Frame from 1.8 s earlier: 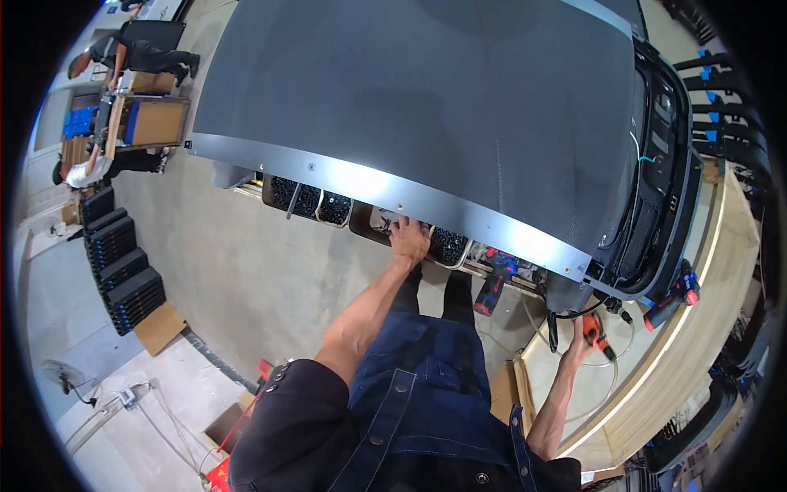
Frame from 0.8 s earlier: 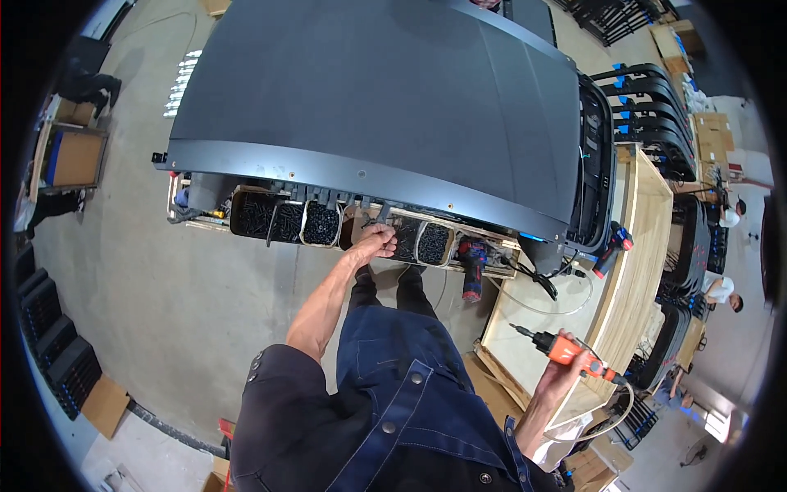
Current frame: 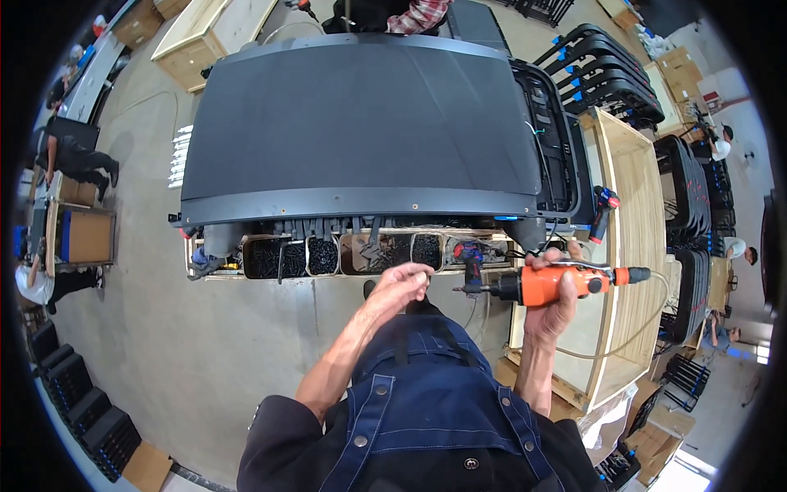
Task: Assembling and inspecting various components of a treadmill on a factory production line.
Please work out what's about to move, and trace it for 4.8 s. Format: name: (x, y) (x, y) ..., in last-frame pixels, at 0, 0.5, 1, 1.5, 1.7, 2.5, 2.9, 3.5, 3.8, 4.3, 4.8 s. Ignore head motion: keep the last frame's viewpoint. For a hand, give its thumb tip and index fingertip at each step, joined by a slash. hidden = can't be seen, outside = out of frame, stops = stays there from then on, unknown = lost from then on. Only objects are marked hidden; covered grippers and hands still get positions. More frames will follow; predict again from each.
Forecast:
orange pneumatic screwdriver: (556, 284) (577, 263) (611, 231) (578, 193) (583, 196) (596, 223) (571, 231) (474, 197) (454, 184) (452, 179) (455, 201)
handful of small screws: (425, 276) (476, 266) (521, 227) (516, 250) (517, 254) (493, 246) (470, 249) (426, 223) (433, 249) (393, 242) (361, 245)
left hand: (423, 276)/(430, 271) (476, 271)/(479, 269) (522, 217)/(528, 224) (510, 237)/(517, 240) (510, 246)/(517, 251) (480, 234)/(491, 237) (463, 234)/(469, 240) (416, 203)/(425, 219) (422, 243)/(435, 242) (383, 237)/(401, 239) (345, 231)/(367, 232)
right hand: (568, 276)/(572, 242) (581, 253)/(581, 238) (596, 222)/(609, 206) (546, 201)/(557, 177) (552, 201)/(563, 180) (589, 224)/(594, 197) (560, 229)/(569, 206) (437, 197)/(456, 168) (414, 191)/(431, 165) (419, 185)/(432, 151) (446, 200)/(457, 166)

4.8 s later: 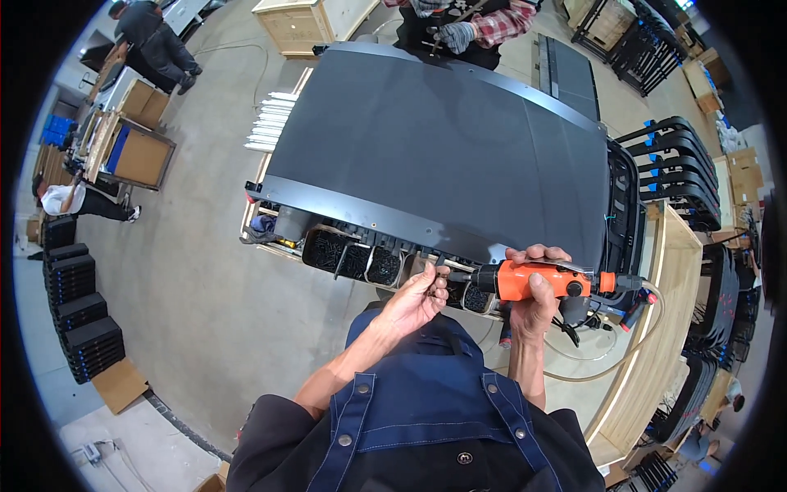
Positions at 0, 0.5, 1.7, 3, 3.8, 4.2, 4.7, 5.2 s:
orange pneumatic screwdriver: (541, 282) (482, 266) (421, 211) (319, 197) (280, 173) (285, 175) (504, 389) (571, 355)
handful of small screws: (437, 280) (404, 251) (371, 256) (291, 212) (300, 237) (288, 248) hidden hidden
left hand: (427, 263)/(446, 270) (391, 233)/(410, 242) (356, 270)/(375, 253) (282, 201)/(294, 203) (291, 246)/(306, 238) (281, 246)/(296, 245) (397, 292)/(400, 296) (398, 283)/(395, 279)
right hand: (535, 280)/(551, 251) (442, 259)/(472, 229) (369, 203)/(381, 176) (264, 189)/(286, 162) (236, 183)/(230, 163) (233, 185)/(236, 151) (504, 370)/(514, 376) (576, 345)/(582, 349)

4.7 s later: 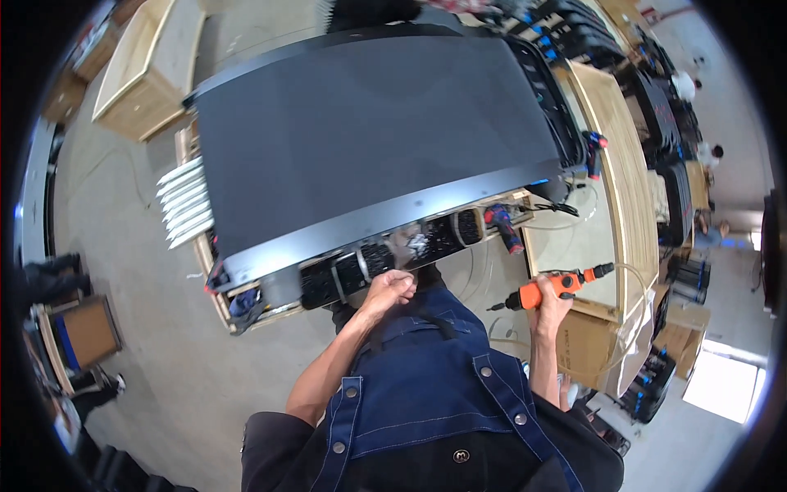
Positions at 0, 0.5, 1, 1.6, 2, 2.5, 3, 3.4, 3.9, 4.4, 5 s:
orange pneumatic screwdriver: (550, 288) (564, 226) (520, 202) (510, 202) (510, 202) (510, 202) hidden hidden hidden hidden hidden
steel roller with black pulley: hidden hidden hidden (619, 225) (579, 246) (619, 226) (631, 210) (612, 181) (589, 166) (595, 177) (574, 164)
small silver metal piece: hidden hidden hidden hidden hidden hidden hidden hidden (543, 106) (604, 157) hidden
left hand: (406, 278)/(409, 278) (390, 269)/(384, 268) (437, 270)/(430, 272) (600, 236)/(595, 232) (603, 240)/(595, 238) (625, 218)/(618, 211) (646, 229)/(650, 208) (617, 182)/(611, 183) (593, 163)/(583, 163) (599, 171)/(578, 162) (593, 132)/(571, 120)
right hand: (542, 275)/(552, 273) (565, 216)/(571, 216) (530, 204)/(534, 196) (621, 231)/(619, 229) (556, 251)/(554, 253) (611, 234)/(610, 233) (656, 211)/(640, 209) (528, 116)/(524, 116) (549, 111)/(546, 112) (607, 157)/(604, 157) (584, 148)/(577, 113)

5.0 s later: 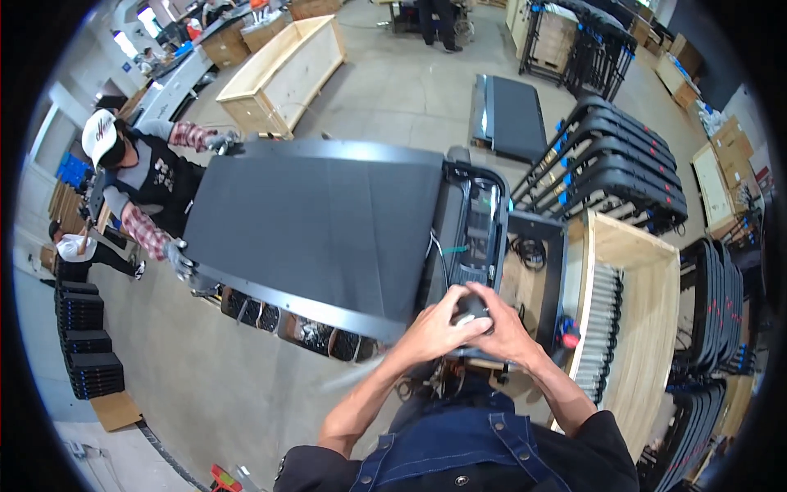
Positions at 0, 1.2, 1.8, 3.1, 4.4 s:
steel roller with black pulley: (412, 341) hidden (424, 149) (456, 163) (471, 162)
left hand: (478, 317)/(465, 288) (357, 277)/(350, 271) (403, 340)/(401, 342) (421, 337)/(415, 337) (407, 329)/(423, 326)
right hand: (463, 333)/(474, 281) (387, 137)/(400, 146) (431, 138)/(448, 156) (495, 312)/(496, 308) (444, 346)/(447, 343)

